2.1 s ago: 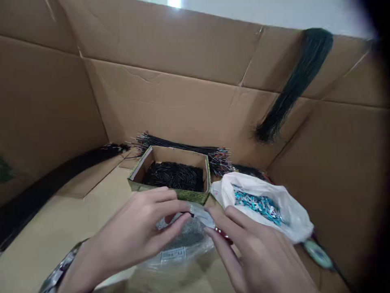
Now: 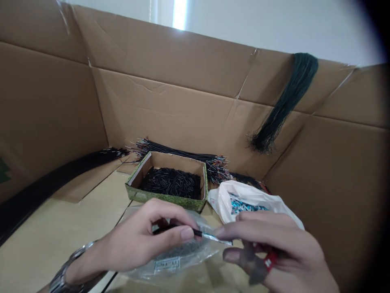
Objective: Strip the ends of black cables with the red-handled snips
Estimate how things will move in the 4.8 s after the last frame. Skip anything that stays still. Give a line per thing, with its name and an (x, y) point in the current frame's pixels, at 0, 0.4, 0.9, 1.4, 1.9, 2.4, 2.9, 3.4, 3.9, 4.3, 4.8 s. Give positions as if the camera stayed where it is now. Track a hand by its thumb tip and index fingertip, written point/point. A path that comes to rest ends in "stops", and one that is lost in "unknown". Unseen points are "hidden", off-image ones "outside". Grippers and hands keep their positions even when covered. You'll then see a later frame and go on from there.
red-handled snips: (266, 262) (243, 247) (201, 233) (263, 200) (260, 200) (229, 215) (226, 214) (223, 218) (219, 217) (222, 213) (220, 218)
black cable: (174, 227) (175, 233) (177, 210) (171, 211) (181, 211) (171, 215) (182, 212) (180, 208) (171, 215) (182, 208) (179, 203)
left hand: (192, 230)/(200, 236) (192, 233)/(186, 242) (170, 213)/(183, 215) (185, 210)/(186, 215) (185, 214)/(187, 224) (178, 217)/(180, 233) (178, 211)/(186, 225) (180, 207)/(188, 217) (178, 203)/(187, 211) (182, 212)/(191, 221) (176, 204)/(185, 207)
right hand: (224, 252)/(217, 242) (206, 228)/(209, 238) (195, 218)/(186, 232) (255, 201)/(252, 205) (242, 188)/(231, 193) (194, 199)/(192, 209) (198, 195)/(188, 197) (200, 196)/(193, 201) (196, 198)/(190, 199) (193, 196)/(192, 195) (194, 197)/(193, 197)

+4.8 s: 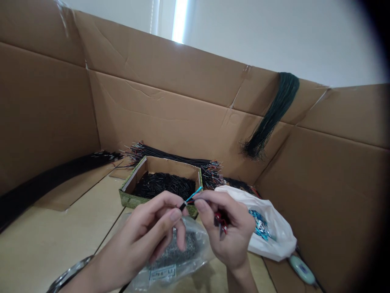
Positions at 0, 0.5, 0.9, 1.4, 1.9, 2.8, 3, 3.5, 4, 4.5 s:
red-handled snips: (220, 223) (227, 221) (195, 229) (221, 212) (225, 216) (216, 210) (216, 212) (216, 214) (224, 209) (222, 208)
black cable: (180, 209) (183, 212) (177, 204) (174, 213) (171, 217) (168, 207) (171, 206) (170, 209) (170, 211) (182, 212)
left hand: (177, 210)/(185, 213) (181, 214)/(187, 219) (178, 210)/(176, 213) (181, 215)/(185, 220) (182, 218)/(189, 227) (179, 203)/(190, 201) (180, 205)/(190, 200) (179, 207)/(189, 207) (178, 210)/(185, 218) (186, 207)/(189, 226)
right hand: (195, 203)/(194, 203) (202, 201)/(200, 207) (187, 214)/(181, 222) (196, 204)/(195, 208) (197, 215)/(196, 214) (199, 212)/(196, 210) (200, 214)/(195, 206) (201, 217)/(194, 211) (209, 203)/(204, 201) (203, 210)/(196, 203)

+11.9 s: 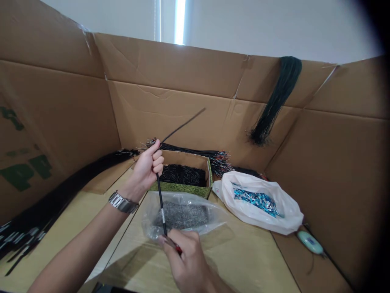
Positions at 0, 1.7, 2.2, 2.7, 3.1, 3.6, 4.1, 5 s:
red-handled snips: (175, 247) (227, 198) (221, 205) (223, 170) (220, 163) (214, 169) (215, 171) (216, 164)
black cable: (157, 159) (221, 194) (188, 191) (184, 180) (186, 175) (185, 175) (186, 173) (190, 181)
right hand: (157, 247)/(160, 261) (212, 188)/(203, 205) (202, 197)/(199, 211) (213, 165)/(202, 186) (210, 164)/(203, 170) (199, 168)/(198, 174) (200, 167)/(197, 158) (204, 168)/(193, 167)

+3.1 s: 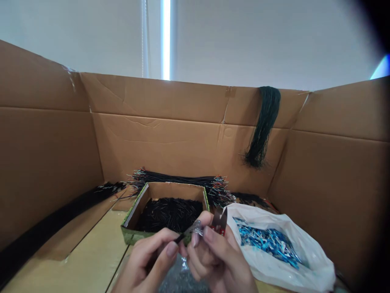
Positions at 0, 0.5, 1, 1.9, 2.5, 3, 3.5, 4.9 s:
red-handled snips: (219, 225) (213, 230) (214, 241) (214, 232) (213, 232) (208, 233) (200, 279) (204, 264)
black cable: (174, 244) (172, 242) (173, 242) (177, 264) (179, 278) (171, 264) (155, 261) (170, 259)
left hand: (177, 243)/(181, 255) (170, 241)/(171, 256) (172, 235)/(170, 256) (178, 259)/(182, 275) (176, 273)/(173, 286) (174, 260)/(164, 288) (172, 253)/(176, 254) (186, 257)/(179, 292)
right hand: (206, 229)/(197, 238) (191, 235)/(191, 237) (191, 240)/(187, 213) (196, 245)/(181, 237) (202, 250)/(193, 265) (187, 220)/(180, 226) (183, 253)/(188, 236) (204, 260)/(192, 252)

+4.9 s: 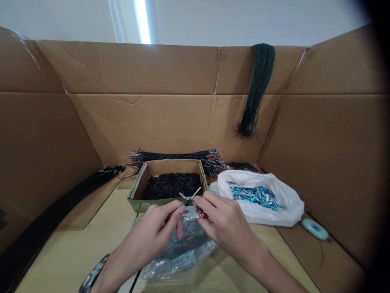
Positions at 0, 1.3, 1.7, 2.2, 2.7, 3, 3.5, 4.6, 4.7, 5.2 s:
red-handled snips: (200, 214) (184, 240) (179, 246) (185, 224) (196, 222) (192, 221) (209, 228) (200, 229) (203, 228) (192, 228)
black cable: (172, 213) (169, 245) (166, 254) outside (134, 289) outside outside outside outside outside
left hand: (185, 210)/(182, 233) (166, 250)/(164, 263) (157, 265)/(158, 279) (172, 228)/(170, 243) (177, 230)/(176, 245) (182, 232)/(179, 249) (183, 232)/(177, 241) (182, 231)/(174, 243) (184, 233)/(175, 244) (187, 236)/(178, 250)
right hand: (200, 211)/(190, 207) (182, 244)/(186, 249) (179, 251)/(184, 254) (184, 227)/(187, 231) (190, 229)/(195, 231) (191, 228)/(194, 234) (202, 232)/(207, 239) (196, 233)/(200, 238) (196, 231)/(201, 238) (191, 233)/(194, 241)

